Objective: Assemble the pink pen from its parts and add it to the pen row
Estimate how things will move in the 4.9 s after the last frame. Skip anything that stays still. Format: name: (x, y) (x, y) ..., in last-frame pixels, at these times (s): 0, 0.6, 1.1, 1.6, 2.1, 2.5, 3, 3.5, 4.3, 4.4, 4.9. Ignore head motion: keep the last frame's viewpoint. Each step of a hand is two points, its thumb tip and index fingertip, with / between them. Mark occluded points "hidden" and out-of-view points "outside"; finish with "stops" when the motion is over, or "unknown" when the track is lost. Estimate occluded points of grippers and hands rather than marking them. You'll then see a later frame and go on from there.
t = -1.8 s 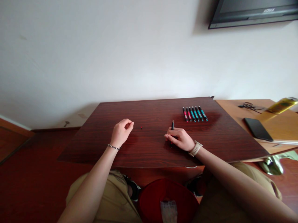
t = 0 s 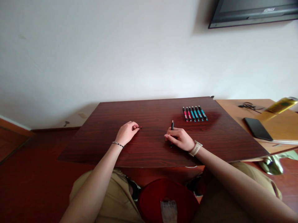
pink pen barrel with refill: (172, 138) (172, 138) (172, 138) (172, 138) (174, 129) (172, 131) (165, 134) (164, 136) stops
black pen grip section: (173, 126) (172, 126) (172, 126) (172, 126) (173, 121) (168, 126) (160, 133) (160, 135) (160, 137) (160, 138) (160, 135)
left hand: (138, 129)/(138, 128) (138, 129)/(138, 129) (138, 129)/(138, 129) (138, 129)/(138, 128) (139, 122)/(140, 123) (148, 124)/(150, 124) (160, 136)/(162, 132) (161, 137)/(160, 139) (161, 136)/(155, 143) (161, 136)/(157, 141) (160, 136)/(158, 137)
right hand: (166, 136)/(170, 142) (166, 136)/(170, 142) (166, 136)/(170, 142) (166, 136)/(170, 142) (169, 131)/(165, 125) (167, 132)/(164, 122) (165, 135)/(161, 135) stops

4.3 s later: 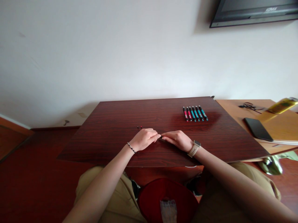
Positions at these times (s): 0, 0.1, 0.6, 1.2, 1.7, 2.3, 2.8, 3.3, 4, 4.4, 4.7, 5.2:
pink pen barrel with refill: (163, 138) (163, 138) (164, 136) (165, 136) (165, 135) (164, 136) (164, 136) (165, 134) stops
left hand: (160, 136)/(155, 143) (161, 136)/(157, 141) (160, 136)/(158, 137) (157, 136)/(158, 135) (158, 135)/(157, 135) (156, 135)/(157, 135) (156, 134)/(156, 135) (156, 134)/(156, 134) stops
right hand: (163, 139)/(159, 138) (164, 139)/(159, 138) (164, 138)/(160, 137) (165, 137)/(161, 136) (165, 137)/(161, 137) (165, 137)/(161, 136) (165, 137)/(161, 136) (165, 136)/(161, 135) (166, 135)/(162, 133) stops

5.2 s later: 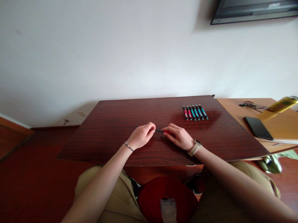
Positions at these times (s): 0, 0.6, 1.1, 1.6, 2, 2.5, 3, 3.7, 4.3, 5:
black pen grip section: (159, 131) (159, 131) (159, 132) (159, 132) (159, 132) (158, 132) (159, 132) (158, 133) (155, 130) (144, 131)
left hand: (154, 131)/(155, 131) (154, 132)/(155, 132) (156, 133)/(156, 132) (157, 134)/(157, 132) (157, 134)/(157, 132) (158, 135)/(158, 131) (157, 133)/(157, 134) (157, 132)/(154, 137) (153, 128)/(149, 134) (142, 131)/(141, 132)

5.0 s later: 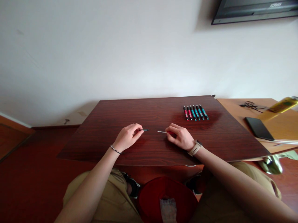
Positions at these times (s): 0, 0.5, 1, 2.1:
pink pen barrel with refill: (167, 133) (173, 129) (173, 129) (171, 129)
black pen grip section: (145, 131) (156, 128) (158, 128) hidden
left hand: (142, 131)/(142, 131) (153, 127)/(155, 128) (158, 127)/(158, 127) (159, 127)/(158, 124)
right hand: (168, 134)/(166, 135) (171, 129)/(171, 131) stops

